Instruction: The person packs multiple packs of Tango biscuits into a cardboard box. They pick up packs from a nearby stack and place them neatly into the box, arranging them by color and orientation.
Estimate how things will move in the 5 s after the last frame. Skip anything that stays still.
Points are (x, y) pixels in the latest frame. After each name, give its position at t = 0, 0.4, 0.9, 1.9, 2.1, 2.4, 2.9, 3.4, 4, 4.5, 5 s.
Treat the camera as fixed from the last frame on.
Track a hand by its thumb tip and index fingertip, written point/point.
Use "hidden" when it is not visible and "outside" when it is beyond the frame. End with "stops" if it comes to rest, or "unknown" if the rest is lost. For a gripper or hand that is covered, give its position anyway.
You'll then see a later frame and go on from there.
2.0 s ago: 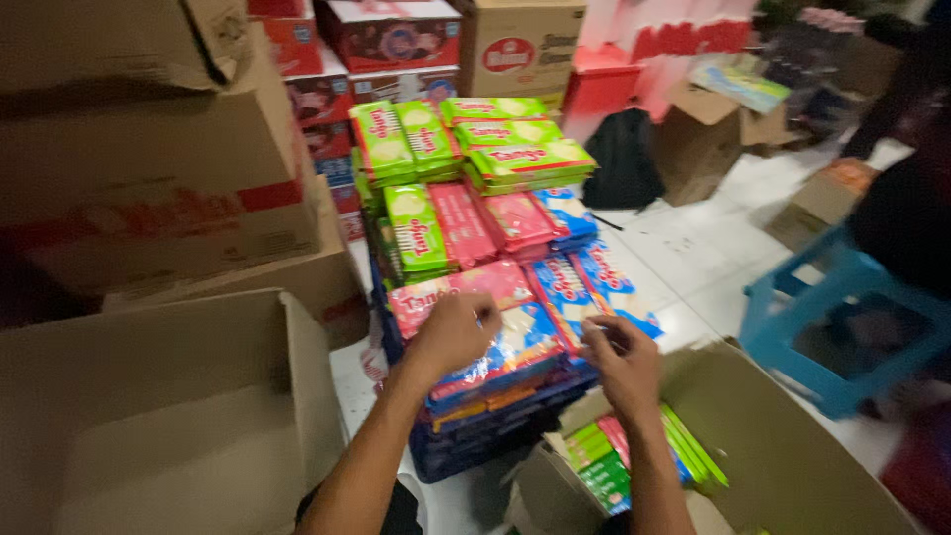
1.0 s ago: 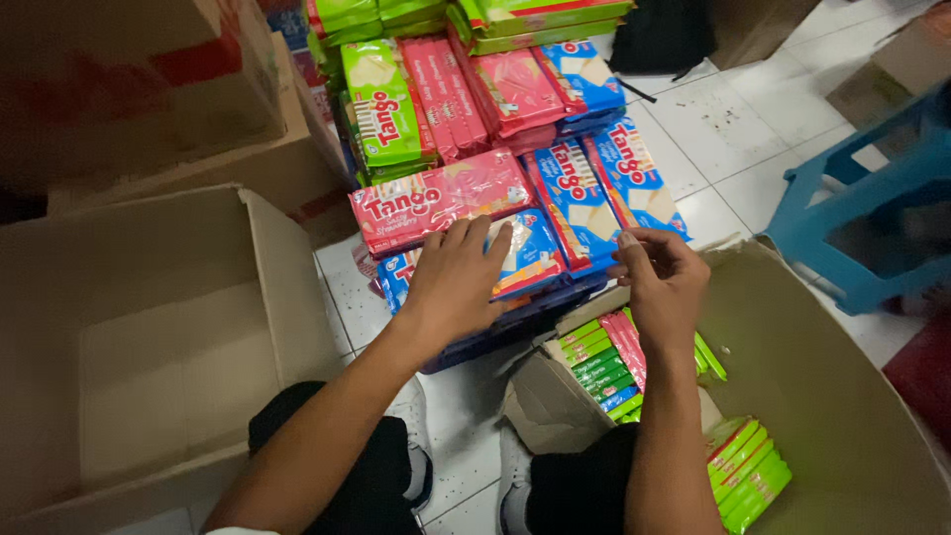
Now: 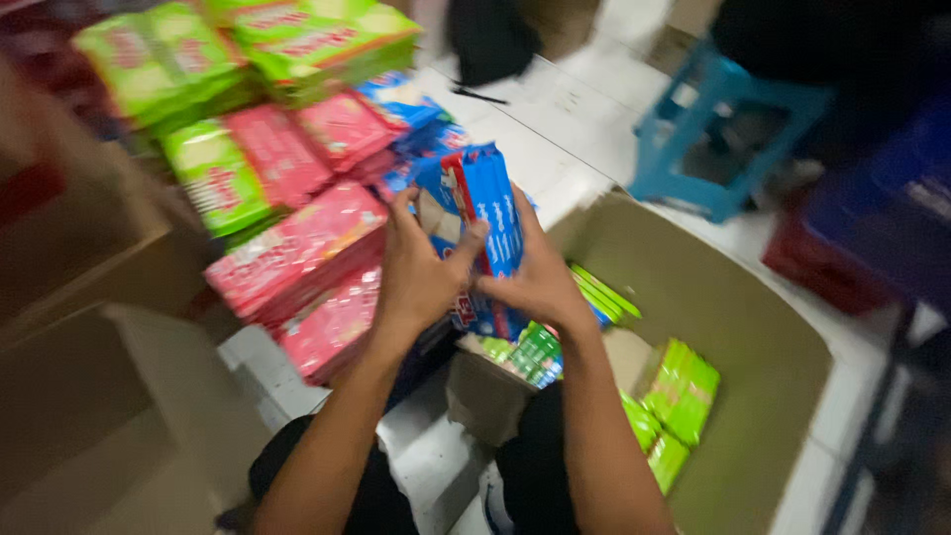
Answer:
bunch of blue Tango wafer packs: (473, 230) (673, 261) (677, 325) (658, 320) (654, 321) (647, 333) stops
lime green Tango wafer pack: (330, 42) (330, 42) (330, 42) (330, 42) (330, 42) (330, 42) (330, 42) (330, 42) (330, 28) (394, 72) (655, 257)
left hand: (488, 226)/(416, 190) (540, 345)/(528, 341) (502, 393)/(486, 399) (503, 387)/(489, 391) (502, 387)/(484, 391) (497, 371)/(483, 381) (526, 353)/(514, 338) (316, 212)/(316, 206) (328, 84)/(320, 38) (377, 128)/(364, 77) (571, 302)/(564, 258)
right hand: (473, 280)/(508, 178) (658, 290)/(704, 242) (656, 333)/(700, 322) (611, 344)/(650, 327) (606, 353)/(644, 343) (581, 313)/(595, 301) (458, 192)/(472, 156) (422, 223)/(428, 213) (435, 203)/(435, 206) (461, 186)/(461, 177) (668, 252)/(716, 228)

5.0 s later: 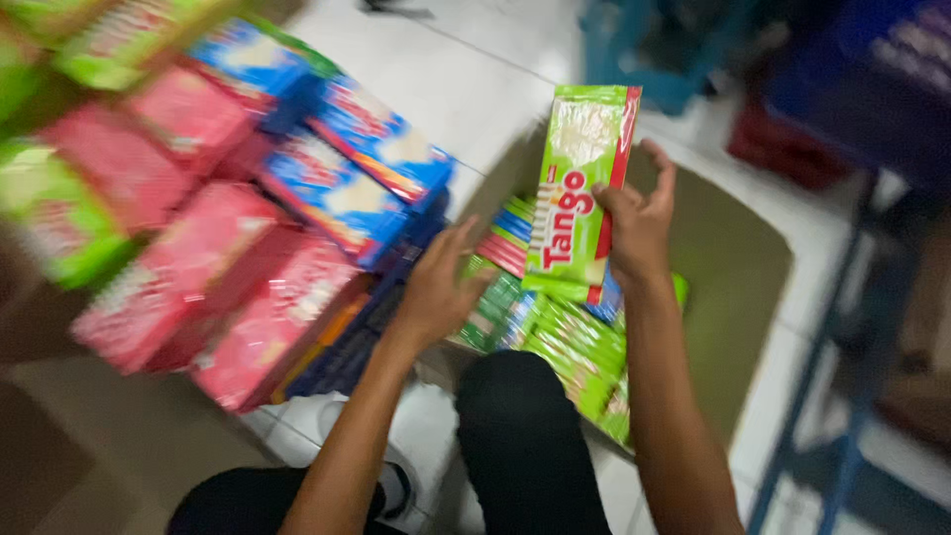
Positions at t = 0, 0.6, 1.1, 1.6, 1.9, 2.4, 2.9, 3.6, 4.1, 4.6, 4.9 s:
lime green Tango wafer pack: (582, 193) (617, 248) (598, 248) (597, 245) (602, 244) (597, 246) (598, 243) stops
left hand: (493, 272)/(479, 221) (492, 353)/(473, 368) (490, 346)/(481, 356) (487, 342)/(480, 351) (488, 344)/(479, 354) (485, 343)/(477, 354) (483, 343)/(475, 354) (481, 349)/(473, 356) (483, 345)/(477, 352) (527, 317)/(526, 305) (560, 309)/(563, 280)
right hand: (593, 189)/(644, 148) (616, 248)/(625, 228) (585, 260)/(596, 237) (591, 250)/(598, 225) (593, 253)/(605, 222) (580, 247)/(602, 212) (588, 254)/(608, 219) (585, 250)/(609, 221) (589, 250)/(604, 221) (573, 262)/(583, 236) (579, 264)/(586, 242)

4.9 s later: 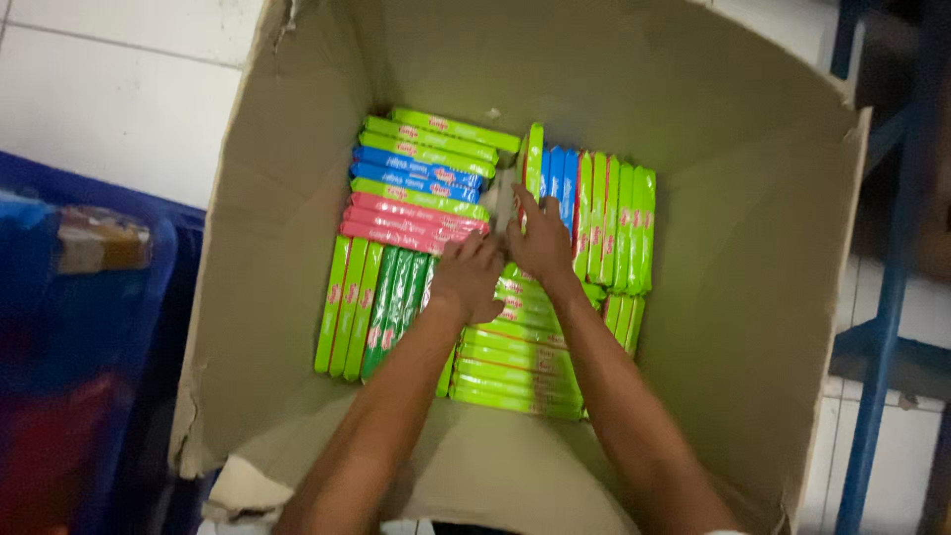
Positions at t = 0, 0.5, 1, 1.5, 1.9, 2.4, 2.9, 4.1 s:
left hand: (503, 307)/(497, 256) (489, 327)/(498, 265) (496, 330)/(496, 282) (493, 336)/(499, 267) stops
right hand: (514, 224)/(515, 186) (515, 214)/(536, 163) (499, 231)/(529, 168) (493, 222)/(533, 163) (489, 208)/(514, 162) (500, 199)/(536, 157) (499, 224)/(526, 166) (510, 233)/(515, 186)

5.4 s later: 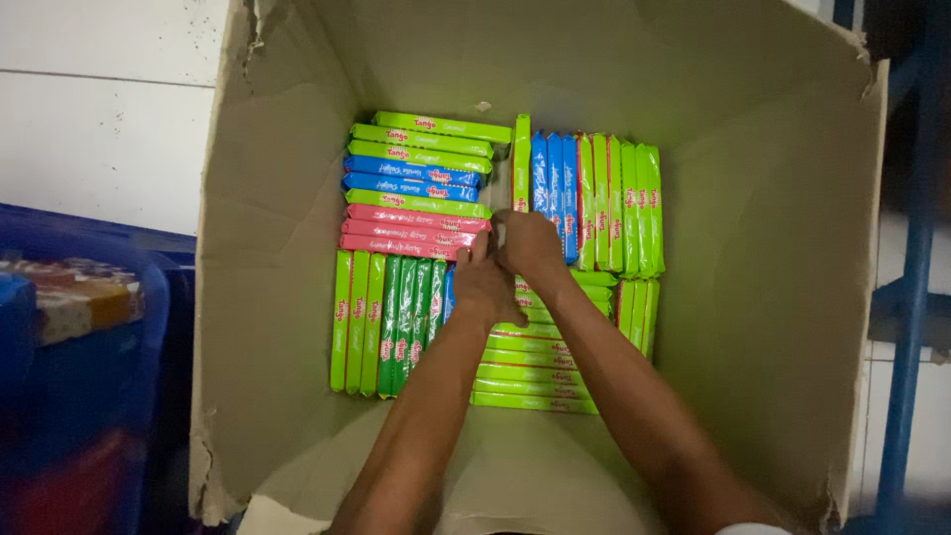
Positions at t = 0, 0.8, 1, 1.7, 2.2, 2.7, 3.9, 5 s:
lime green Tango wafer pack: (522, 175) (525, 176) (522, 174) (520, 176) (524, 176) (519, 178) (514, 219) (514, 219)
left hand: (528, 324)/(506, 270) (527, 315)/(508, 254) (524, 317)/(510, 257) (522, 320)/(511, 257) (520, 321)/(513, 258) (494, 311)/(490, 261) outside unknown
right hand: (502, 248)/(501, 226) (514, 253)/(507, 217) (521, 254)/(506, 230) (519, 249)/(508, 229) (520, 249)/(509, 226) (511, 239)/(507, 200) unknown

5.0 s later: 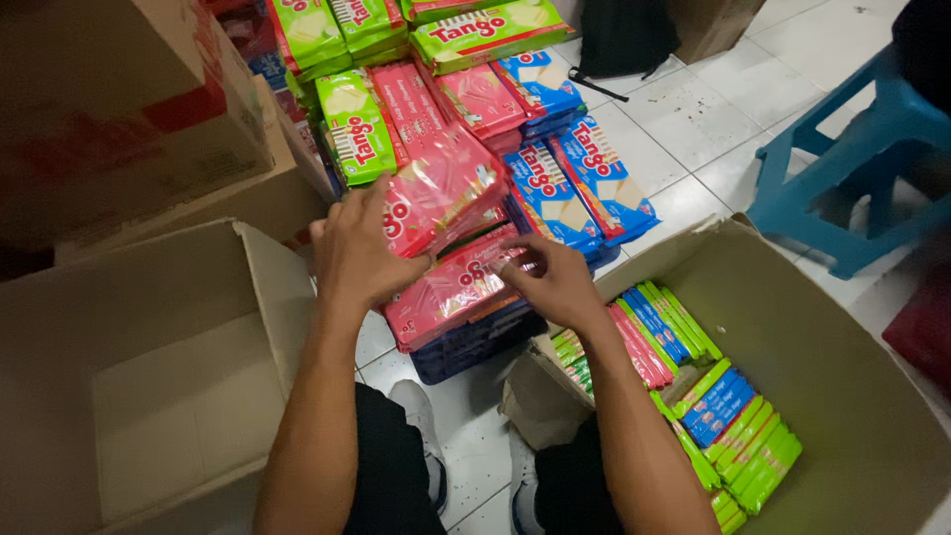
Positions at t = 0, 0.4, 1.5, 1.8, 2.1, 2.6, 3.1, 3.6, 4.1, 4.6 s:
bunch of pink Tango wafer packs: (431, 193) (589, 213) (646, 309) (641, 312) (640, 302) (650, 300) stops
bunch of pink Tango wafer packs: (453, 290) (453, 290) (453, 290) (453, 290) (453, 290) (453, 290) (466, 289) (476, 306) (766, 261) (709, 338)
left hand: (432, 258)/(388, 176) (572, 304)/(534, 211) (567, 382)/(567, 347) (573, 377)/(568, 347) (564, 377)/(562, 354) (535, 322)/(527, 276) (470, 323)/(468, 245) (505, 291)/(461, 229) (590, 322)/(606, 285) (562, 408)/(571, 378)
right hand: (502, 271)/(501, 246) (574, 247)/(678, 178) (655, 306)/(657, 306) (656, 298)/(683, 314) (660, 292)/(674, 293) (690, 230)/(696, 218) (526, 304)/(533, 289) (512, 325)/(535, 243) (773, 301)/(761, 245) (700, 352)/(702, 352)

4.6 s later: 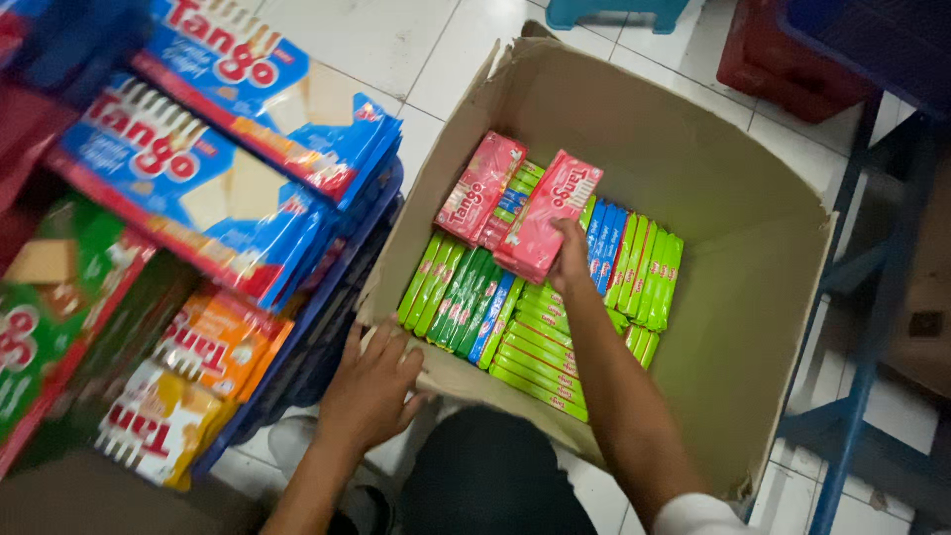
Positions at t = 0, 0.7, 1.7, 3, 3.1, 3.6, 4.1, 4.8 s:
bunch of pink Tango wafer packs: (547, 215) (523, 195) (526, 203) stops
lime green Tango wafer pack: outside outside outside (303, 57) (403, 96) (535, 227) (466, 302) (460, 304)
left hand: (425, 400)/(417, 360) (423, 394)/(423, 349) (130, 387)/(171, 373) (348, 240)/(180, 100) (405, 250)/(300, 104) (419, 338)/(417, 322) (418, 359)/(402, 368) (416, 379)/(409, 379)
right hand: (549, 223)/(552, 219) (519, 194)/(530, 189) (169, 239)/(176, 226) (360, 103)/(345, 78) (418, 88)/(420, 68) (543, 218)/(550, 220) (477, 290)/(466, 302) (468, 299)/(508, 283)

